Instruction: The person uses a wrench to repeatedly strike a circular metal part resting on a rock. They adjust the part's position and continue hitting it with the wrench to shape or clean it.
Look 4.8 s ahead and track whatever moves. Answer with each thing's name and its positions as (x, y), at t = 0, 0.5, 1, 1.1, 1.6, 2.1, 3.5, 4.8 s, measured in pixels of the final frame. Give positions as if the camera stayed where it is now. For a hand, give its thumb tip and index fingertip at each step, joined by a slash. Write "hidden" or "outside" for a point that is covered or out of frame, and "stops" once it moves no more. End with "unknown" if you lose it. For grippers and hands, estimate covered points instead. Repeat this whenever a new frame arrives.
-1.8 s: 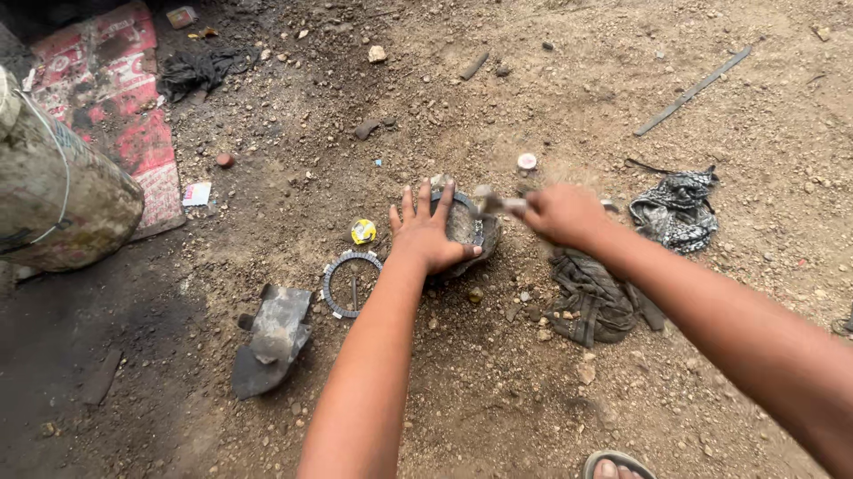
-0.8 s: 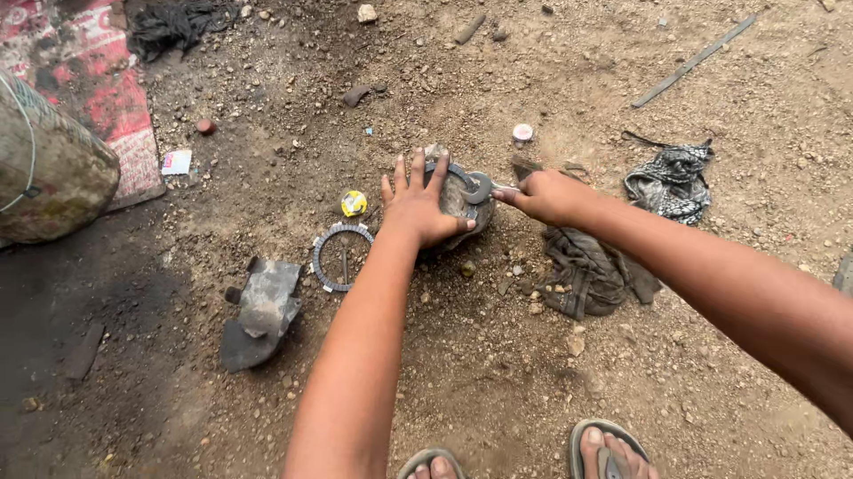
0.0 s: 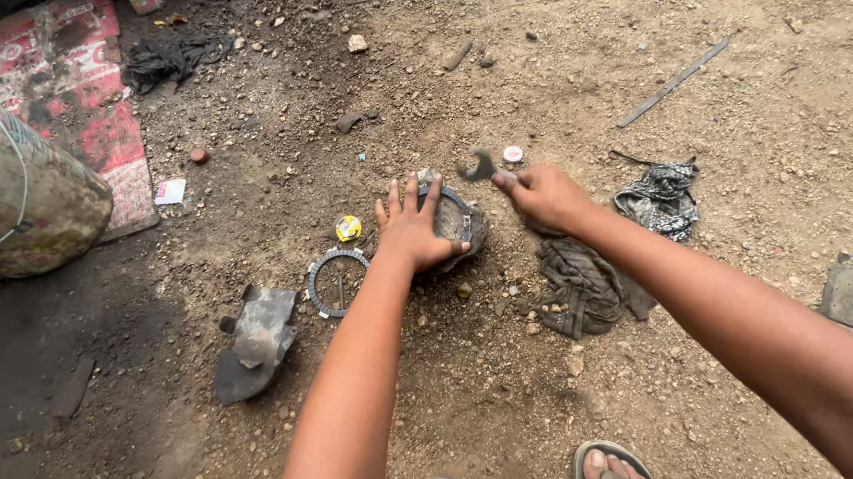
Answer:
steel open-end wrench: (494, 173) (496, 217) (499, 205) (497, 162) (508, 206) (519, 148) (500, 210) (518, 194)
right hand: (495, 180)/(530, 210) (491, 218)/(530, 229) (492, 213)/(530, 209) (491, 170)/(520, 200) (498, 220)/(542, 221) (521, 154)/(531, 183) (492, 219)/(527, 231) (509, 198)/(540, 202)

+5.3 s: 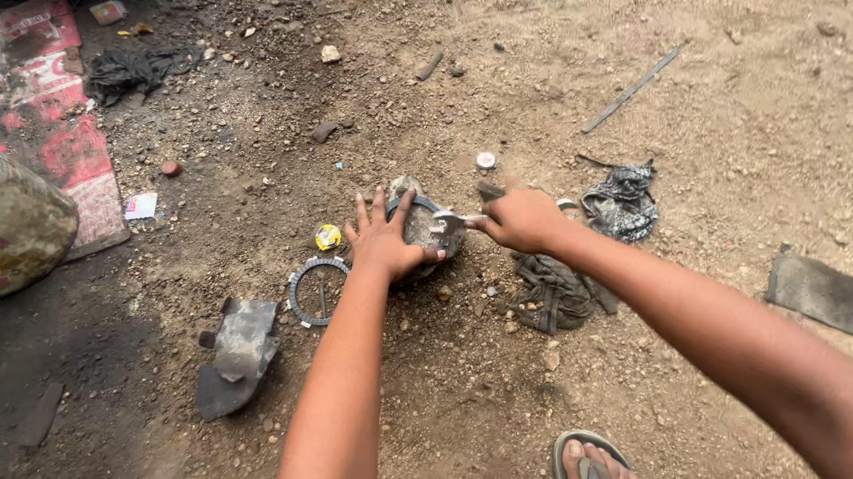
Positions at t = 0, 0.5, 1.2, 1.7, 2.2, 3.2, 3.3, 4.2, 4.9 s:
steel open-end wrench: (475, 220) (456, 223) (485, 221) (493, 217) (489, 166) (498, 153) (485, 232) (469, 201) (471, 225)
right hand: (477, 223)/(505, 227) (459, 230)/(484, 232) (477, 229)/(512, 241) (488, 231)/(516, 233) (491, 180)/(510, 207) (499, 165)/(505, 187) (477, 225)/(498, 238) (477, 201)/(496, 221) (468, 206)/(493, 230)

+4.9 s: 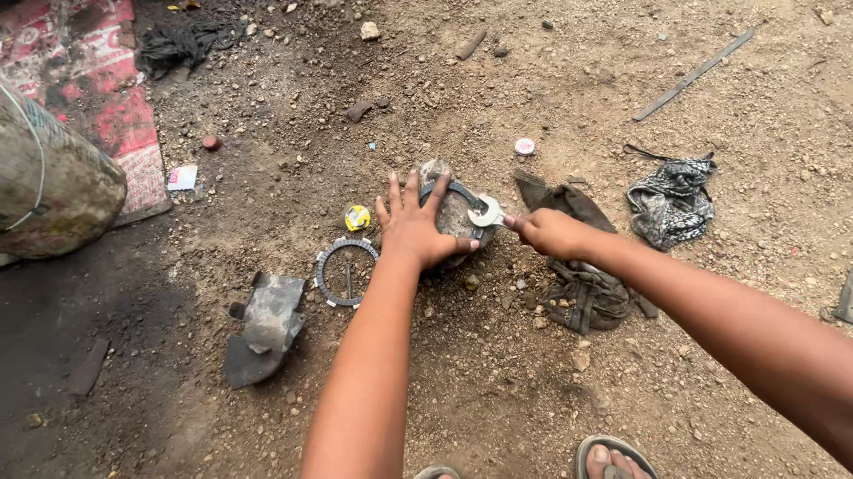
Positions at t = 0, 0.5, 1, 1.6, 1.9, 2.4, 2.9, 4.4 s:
steel open-end wrench: (504, 218) (499, 218) (510, 214) (523, 129) (513, 187) (557, 111) (498, 217) (502, 202)
dark metal clutch plate ring: (448, 214) (446, 212) (444, 217) (448, 213) (449, 221) (450, 217) (448, 217) (442, 197)
right hand: (502, 198)/(527, 225) (504, 221)/(536, 239) (515, 216)/(540, 218) (528, 147)/(536, 174) (518, 185)/(530, 199) (552, 128)/(556, 165) (497, 191)/(523, 213) (497, 215)/(532, 230)

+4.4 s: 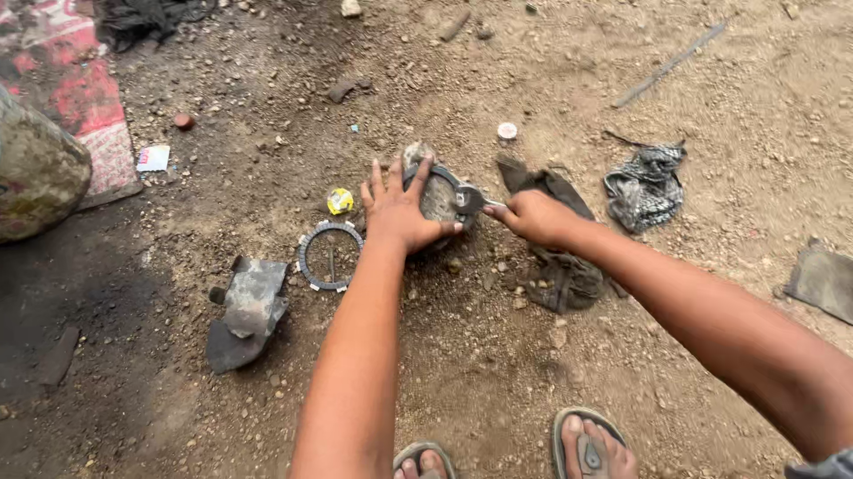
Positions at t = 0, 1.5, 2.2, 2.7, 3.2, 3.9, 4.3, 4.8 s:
steel open-end wrench: (490, 204) (493, 221) (549, 120) (513, 151) (495, 211) (529, 146) (502, 203) (500, 193)
dark metal clutch plate ring: (432, 197) (430, 213) (439, 213) (437, 209) (437, 204) (445, 207) (441, 209) (446, 221)
left hand: (465, 241)/(431, 169) (465, 248)/(432, 171) (472, 245)/(438, 172) (466, 241)/(432, 168) (469, 236)/(434, 161) (482, 234)/(430, 167) stops
right hand: (485, 216)/(519, 231) (497, 218)/(514, 229) (549, 140)/(550, 155) (507, 172)/(517, 187) (505, 211)/(521, 222) (525, 157)/(532, 160) (504, 188)/(520, 202) (502, 183)/(520, 189)

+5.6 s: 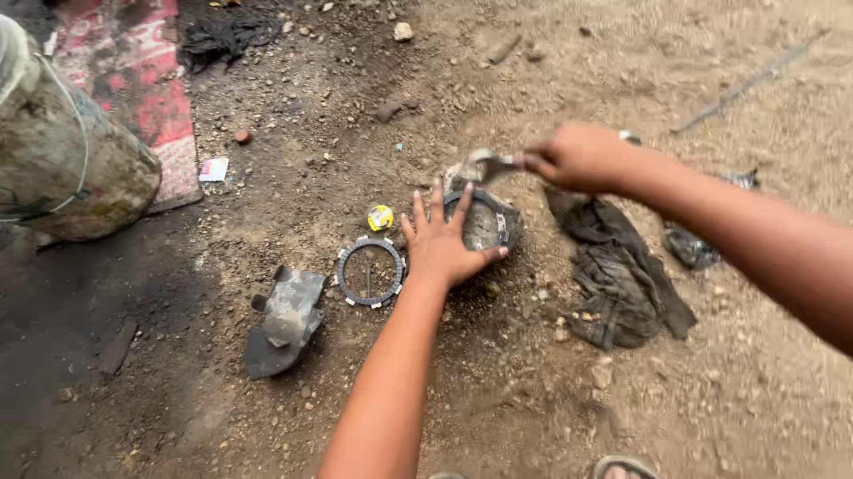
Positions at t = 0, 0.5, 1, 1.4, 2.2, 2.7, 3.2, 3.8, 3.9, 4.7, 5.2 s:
steel open-end wrench: (517, 162) (523, 107) (557, 126) (535, 119) (598, 128) (548, 177) (522, 186) (526, 230) (529, 230) (538, 246) (544, 235)
dark metal clutch plate ring: (475, 225) (460, 204) (462, 210) (458, 201) (461, 212) (460, 206) (469, 211) (461, 212) (459, 209) (456, 198) (454, 198)
left hand: (497, 242)/(459, 171) (496, 249)/(463, 177) (492, 242)/(458, 171) (491, 241)/(459, 169) (501, 235)/(449, 172) (488, 241)/(451, 160) (491, 242)/(453, 165) (492, 247)/(451, 164) (489, 250)/(451, 161) (493, 238)/(439, 162) (492, 235)/(438, 161)
right hand: (523, 165)/(540, 176) (539, 124)/(557, 149) (556, 133)/(568, 158) (538, 142)/(550, 172) (601, 134)/(580, 156) (551, 177)/(559, 187) (525, 194)/(539, 212) (526, 234)/(538, 241) (528, 232)/(537, 242) (525, 221)/(527, 250) (527, 213)/(531, 238)

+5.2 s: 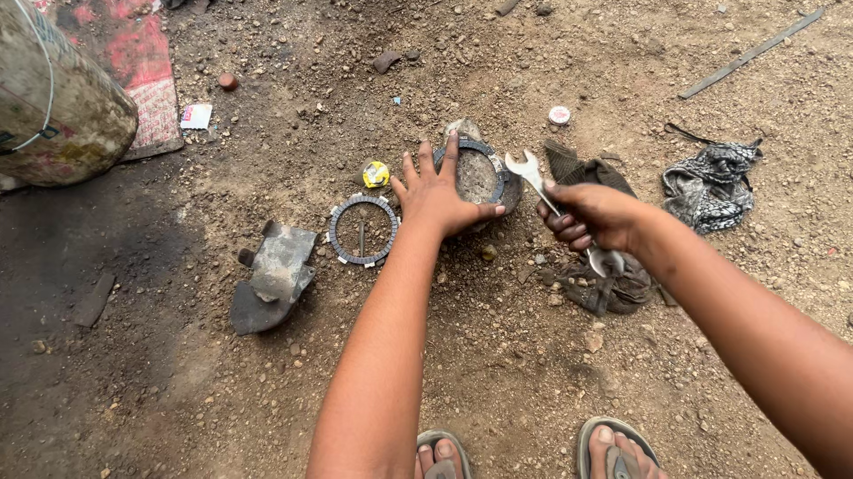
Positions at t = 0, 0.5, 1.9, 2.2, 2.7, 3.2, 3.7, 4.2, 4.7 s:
steel open-end wrench: (560, 213) (536, 172) (526, 186) (626, 81) (587, 98) (573, 131) (553, 186) (546, 155) (564, 128)
left hand: (506, 212)/(452, 134) (506, 213)/(453, 129) (504, 210)/(446, 128) (509, 207)/(447, 129) (506, 207)/(446, 128) (514, 199)/(449, 125) (509, 206)/(459, 121) stops
right hand: (543, 190)/(547, 217) (539, 177)/(551, 194) (522, 189)/(542, 203) (608, 97)/(600, 124) (595, 95)/(583, 148) (584, 133)/(565, 151) (559, 196)/(571, 209) (551, 164)/(567, 186) (567, 144)/(574, 174)

